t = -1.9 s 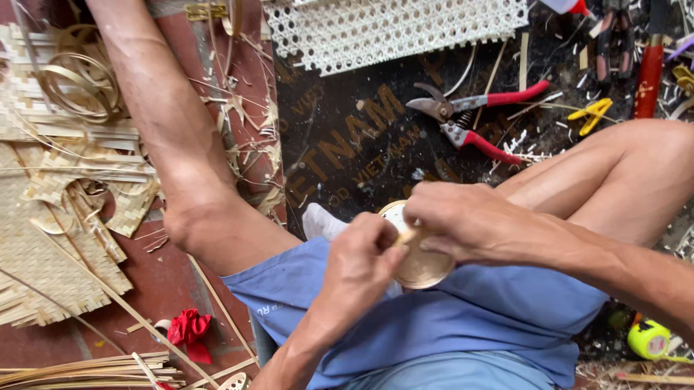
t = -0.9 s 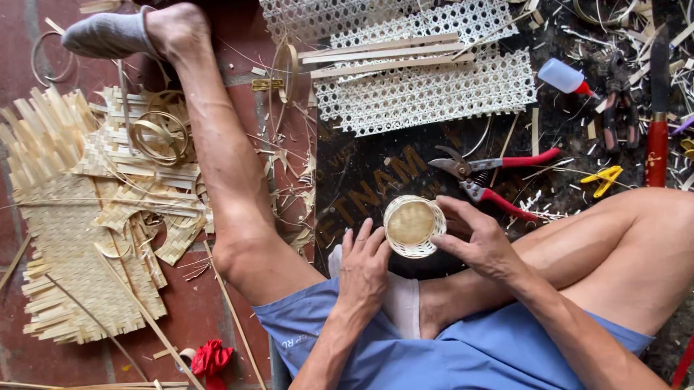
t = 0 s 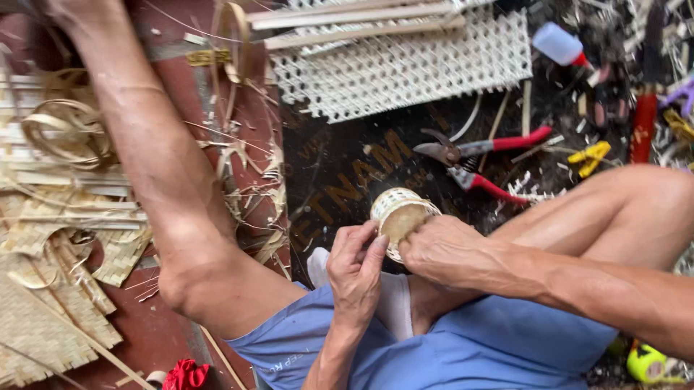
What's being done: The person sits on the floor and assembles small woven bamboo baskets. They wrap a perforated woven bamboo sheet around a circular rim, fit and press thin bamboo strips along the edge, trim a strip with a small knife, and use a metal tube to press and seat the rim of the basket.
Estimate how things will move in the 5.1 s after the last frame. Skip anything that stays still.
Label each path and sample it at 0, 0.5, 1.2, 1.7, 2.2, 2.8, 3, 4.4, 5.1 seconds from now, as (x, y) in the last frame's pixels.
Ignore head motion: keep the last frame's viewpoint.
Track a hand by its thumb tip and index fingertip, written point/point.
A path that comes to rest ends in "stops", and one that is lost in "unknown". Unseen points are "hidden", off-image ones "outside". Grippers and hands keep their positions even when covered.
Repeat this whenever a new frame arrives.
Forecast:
small woven bamboo basket: (402, 220) (406, 217) (405, 206) (414, 225) (414, 225) (414, 225) (414, 225) (420, 221) (423, 224)
gray tube: (260, 386) (260, 386) (260, 386) (260, 386) (260, 386) (369, 299) (591, 348) (475, 271) (483, 271)
left hand: (383, 239)/(378, 222) (382, 230)/(377, 215) (378, 214)/(375, 201) (270, 265)/(263, 250) (242, 336)/(227, 335) (379, 343)/(372, 293) (402, 290)/(364, 244) (420, 260)/(385, 212) (427, 260)/(394, 205)
right hand: (422, 263)/(422, 252) (413, 254)/(408, 243) (403, 252)/(404, 240) (548, 200)/(540, 186) (477, 190)/(481, 178) (493, 270)/(408, 228) outside/(578, 326) (536, 335)/(482, 311) (526, 312)/(463, 272)

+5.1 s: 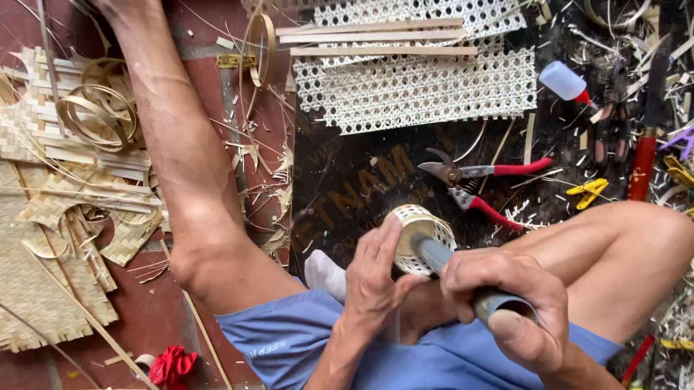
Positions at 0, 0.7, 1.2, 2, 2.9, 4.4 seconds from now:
small woven bamboo basket: (420, 238) (430, 266) (429, 269) (433, 271) (428, 269) (439, 268)
gray tube: (468, 285) (498, 351) (493, 351) (486, 335) (482, 340) (496, 339)
left hand: (421, 275)/(394, 218) (428, 298)/(419, 236) (430, 310)/(415, 244) (419, 306)/(439, 243) (433, 310)/(415, 243) (427, 309)/(437, 242)
right hand: (505, 327)/(452, 287) outside/(503, 350) outside/(489, 354) outside/(506, 367) outside/(475, 356) outside/(521, 358)

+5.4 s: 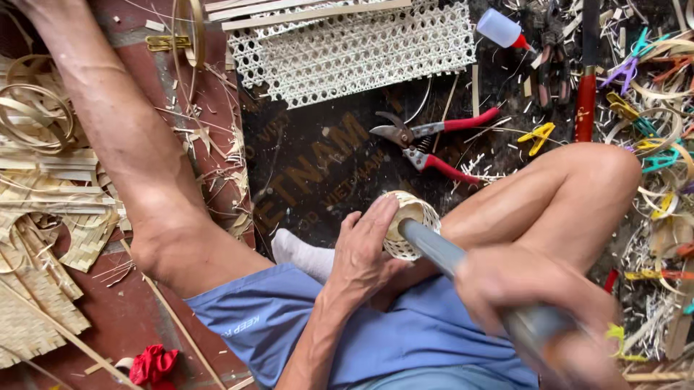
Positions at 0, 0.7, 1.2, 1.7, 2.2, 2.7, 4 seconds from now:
small woven bamboo basket: (410, 224) (413, 225) (343, 217) (313, 233) (310, 235) (357, 183) (359, 185)
gray tube: (483, 284) (462, 270) (499, 200) (253, 213) stops
left hand: (405, 270)/(397, 204) (411, 263)/(400, 196) (274, 220)/(331, 190) (285, 236)/(326, 211) (242, 250)/(299, 209) (373, 214)/(323, 160) (336, 199)/(322, 182)
right hand: (566, 352)/(491, 296) (504, 300)/(445, 260) (472, 250)/(458, 217) (470, 203)/(486, 176) (343, 236)/(335, 213) (393, 178)/(387, 166) (391, 181)/(395, 160)

